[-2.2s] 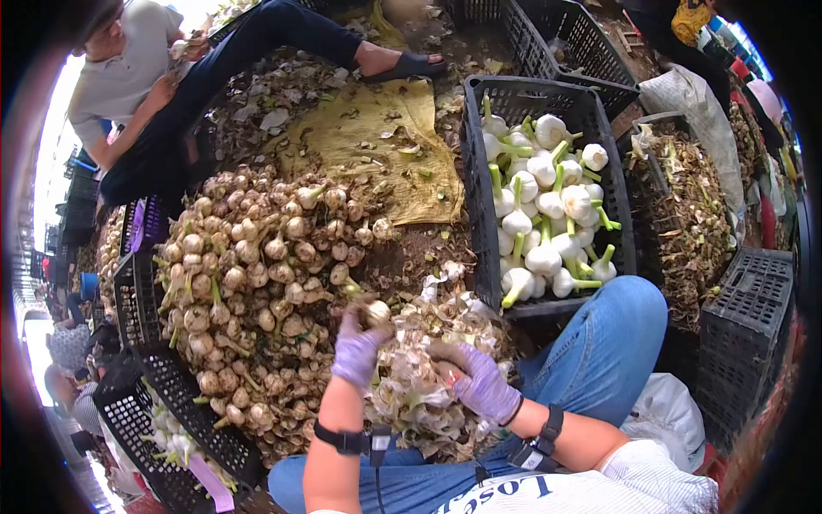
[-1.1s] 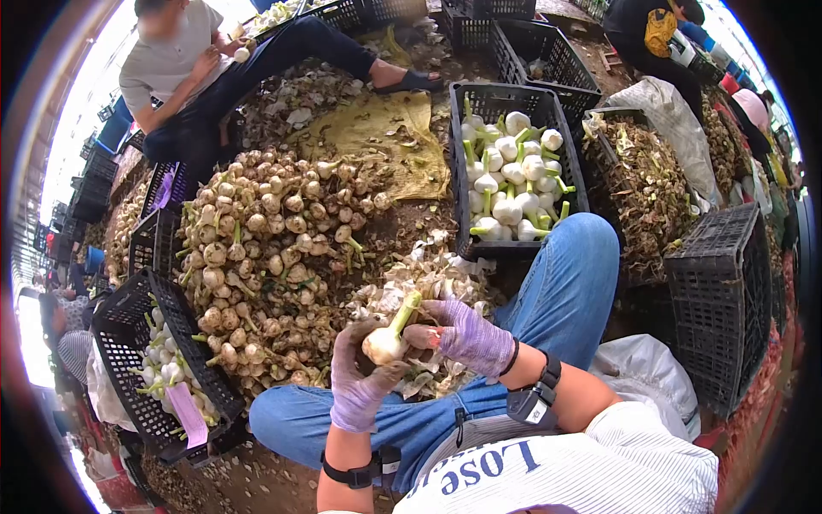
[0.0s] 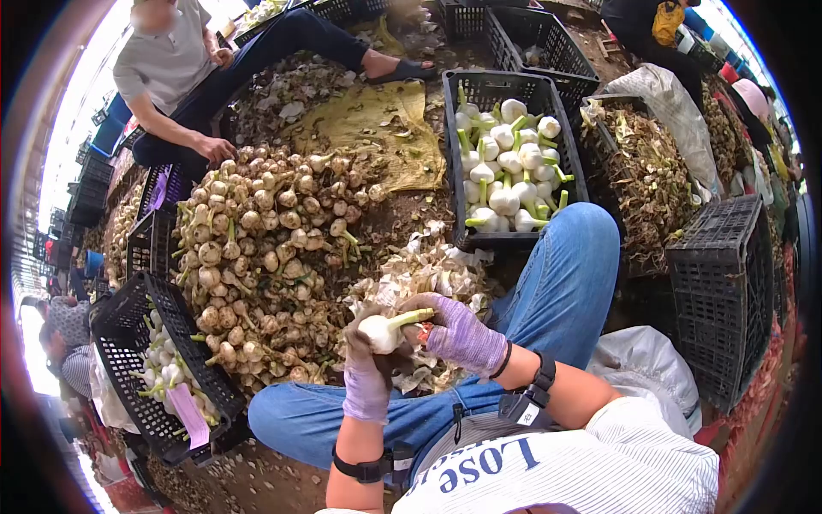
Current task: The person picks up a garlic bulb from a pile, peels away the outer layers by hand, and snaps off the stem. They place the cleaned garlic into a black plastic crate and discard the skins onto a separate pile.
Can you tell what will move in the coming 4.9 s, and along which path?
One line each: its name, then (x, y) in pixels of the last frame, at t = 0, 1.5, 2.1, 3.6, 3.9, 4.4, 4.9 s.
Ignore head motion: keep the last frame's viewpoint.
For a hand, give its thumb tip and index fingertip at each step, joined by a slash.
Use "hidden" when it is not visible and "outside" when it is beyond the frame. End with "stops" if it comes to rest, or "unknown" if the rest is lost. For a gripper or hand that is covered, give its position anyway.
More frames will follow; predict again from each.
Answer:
small garlic bulb with green stem: (380, 334) (390, 340) (373, 321) (362, 295) (338, 278) hidden hidden
small orange-handled knife: (423, 334) (441, 309) (453, 297) (427, 297) (431, 284) (426, 271) (421, 275)
left hand: (348, 332)/(384, 310) (354, 332)/(367, 315) (374, 337)/(362, 308) (333, 295)/(348, 286) (335, 257)/(329, 255) (348, 212)/(346, 197) (361, 225)/(365, 209)
right hand: (407, 335)/(399, 318) (420, 320)/(406, 323) (430, 302)/(407, 306) (419, 296)/(413, 286) (423, 280)/(419, 270) (418, 265)/(421, 257) (414, 268)/(413, 258)

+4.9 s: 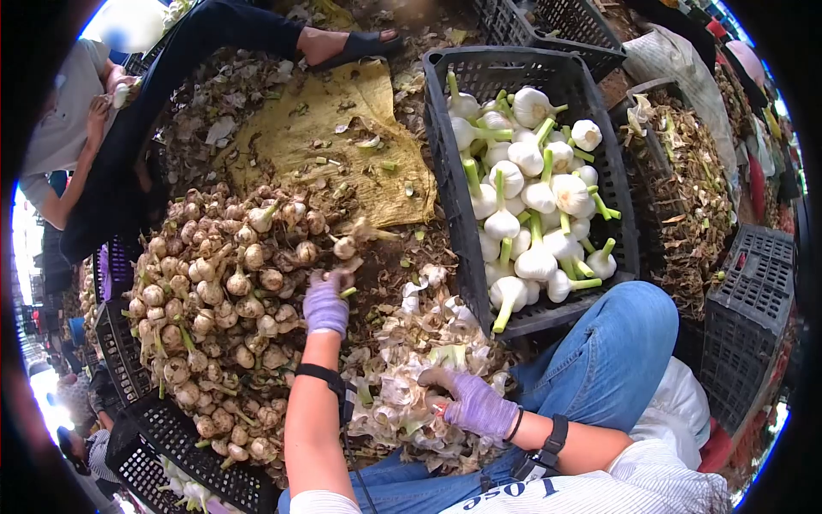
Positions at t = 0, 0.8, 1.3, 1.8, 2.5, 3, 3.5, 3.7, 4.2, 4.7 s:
small orange-handled knife: (441, 409) outside outside outside outside (462, 513) outside outside outside outside
left hand: (338, 298)/(339, 275) (442, 510)/outside outside outside outside/(417, 504) outside/(424, 505) outside/(400, 503) outside outside outside
right hand: (430, 402)/(424, 379) outside outside outside outside/(444, 510) outside/(435, 506) outside outside/(483, 497) outside/(430, 509) outside

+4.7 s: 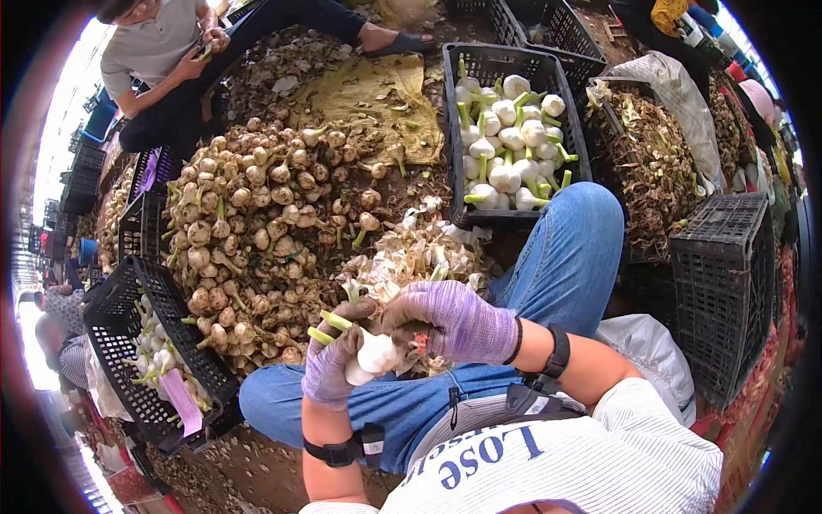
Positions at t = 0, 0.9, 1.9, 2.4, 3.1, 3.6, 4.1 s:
small garlic bulb with green stem: (358, 371) (371, 360) (370, 369) (235, 337) hidden hidden hidden
small brown-skinned garlic bulb: (378, 353) (375, 308) (378, 324) (226, 312) hidden hidden hidden
large pink-skinned garlic bulb: (370, 199) (370, 199) (370, 199) (370, 199) (370, 199) (387, 221) (375, 308)
small orange-handled knife: (419, 342) (416, 311) (421, 327) (431, 288) (429, 264) (428, 245) (434, 299)
left hand: (356, 335)/(365, 308) (343, 322)/(360, 305) (349, 333)/(355, 321) (210, 311)/(219, 309) (354, 207)/(350, 194) (386, 209)/(372, 211) (414, 328)/(355, 279)
right hand: (404, 338)/(393, 326) (393, 312)/(387, 296) (398, 340)/(391, 312) (415, 282)/(417, 286) (424, 260)/(416, 254) (413, 237)/(418, 210) (417, 292)/(402, 270)

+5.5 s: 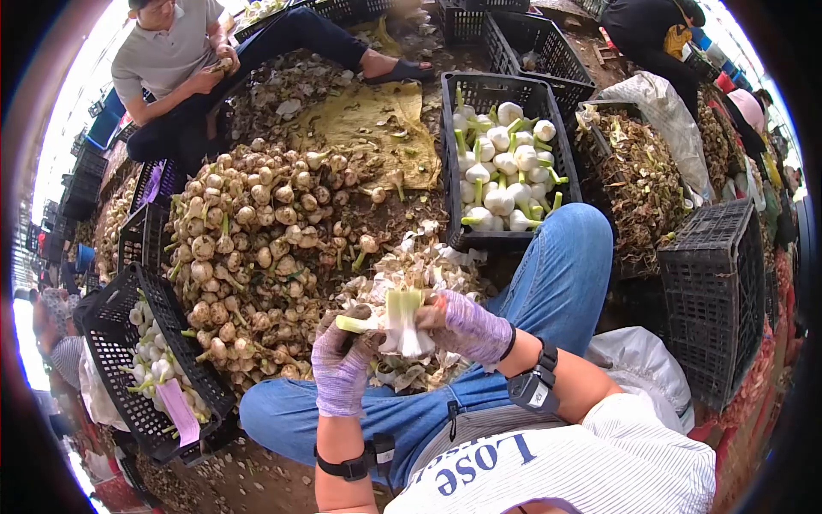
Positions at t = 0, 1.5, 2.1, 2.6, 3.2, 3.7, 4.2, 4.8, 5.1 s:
large pink-skinned garlic bulb: (381, 328) (337, 324) (371, 331) (373, 334) (375, 353) (342, 290) (517, 133) stops
large garlic bulb with thick green stem: (367, 244) (367, 244) (367, 244) (367, 244) (367, 244) (367, 244) (368, 242) (363, 252) (376, 314)
small orange-handled knife: (439, 305) (445, 320) (432, 308) (426, 333) (414, 341) (409, 327) (422, 278) (414, 283) (420, 304)
left hand: (378, 337)/(361, 310) (314, 336)/(331, 311) (339, 331)/(361, 316) (340, 345)/(350, 326) (340, 338)/(363, 325) (319, 293)/(335, 289) (362, 242)/(359, 226) (378, 258)/(353, 223) (413, 330)/(356, 292)
right hand: (413, 321)/(390, 309) (425, 325)/(404, 326) (416, 324)/(409, 296) (398, 339)/(393, 308) (393, 343)/(379, 303) (399, 328)/(394, 311) (413, 275)/(412, 261) (406, 275)/(404, 262) (397, 289)/(385, 282)

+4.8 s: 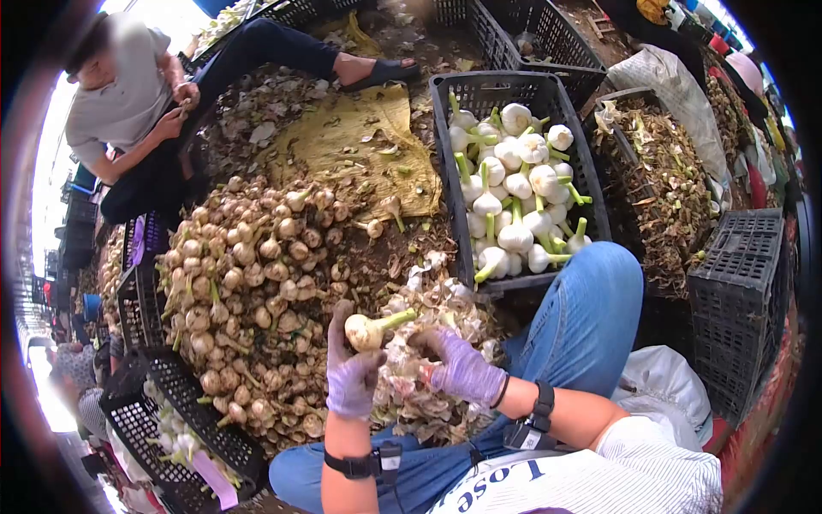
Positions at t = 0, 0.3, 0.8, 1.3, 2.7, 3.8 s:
large garlic bulb with thick green stem: (365, 332) (389, 440) (388, 487) (389, 472) (346, 484) (437, 284)
small orange-handled knife: (426, 373) (435, 429) (435, 472) (433, 465) (546, 456) hidden
left hand: (381, 358)/(346, 308) (430, 442)/(363, 423) (431, 487)/(358, 454) (397, 464)/(406, 433) (344, 487)/(324, 451) (390, 371)/(364, 321)
right hand: (416, 368)/(413, 347) (407, 427)/(394, 405) (407, 476)/(395, 454) (419, 471)/(404, 437) (510, 444)/(493, 397) (420, 368)/(421, 360)

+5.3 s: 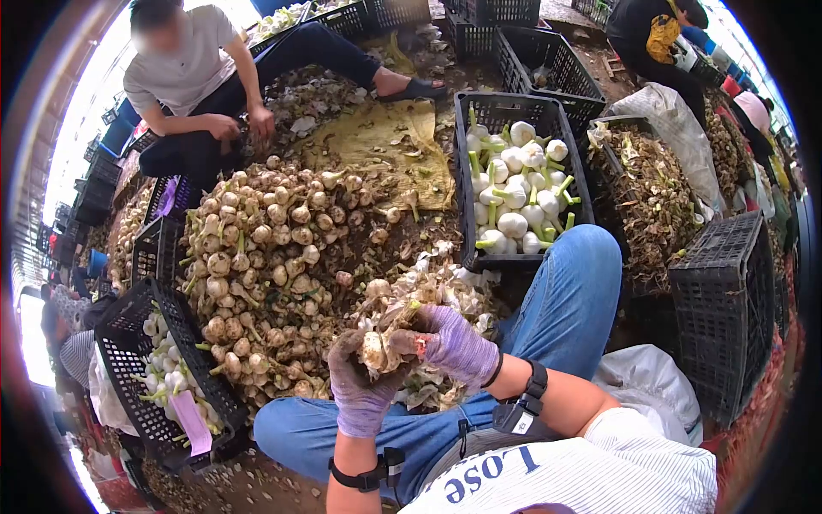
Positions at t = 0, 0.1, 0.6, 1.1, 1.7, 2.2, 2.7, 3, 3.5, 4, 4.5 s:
garlic bulb with dirty tan skin: (379, 351) (381, 357) (391, 363) (399, 351) (385, 352) (376, 351) (372, 351) (368, 347) (382, 361) (362, 340) (142, 325)
small orange-handled knife: (420, 347) (419, 353) (429, 352) (433, 339) (483, 297) (531, 254) (417, 359) (427, 331) (418, 360) (418, 373) (449, 336)
left hand: (410, 364)/(359, 338) (413, 373)/(359, 343) (422, 385)/(369, 347) (350, 339)/(390, 329) (381, 361)/(382, 328) (357, 375)/(341, 356) (340, 359)/(356, 332) (341, 359)/(349, 334) (358, 359)/(357, 344) (341, 348)/(345, 335) (162, 361)/(163, 350)
right hand: (398, 338)/(389, 326) (396, 348)/(389, 340) (399, 349)/(395, 336) (418, 346)/(410, 334) (446, 311)/(415, 302) (501, 249)/(476, 232) (404, 356)/(392, 337) (412, 321)/(394, 300) (396, 362)/(389, 334) (402, 370)/(391, 352) (438, 333)/(444, 335)

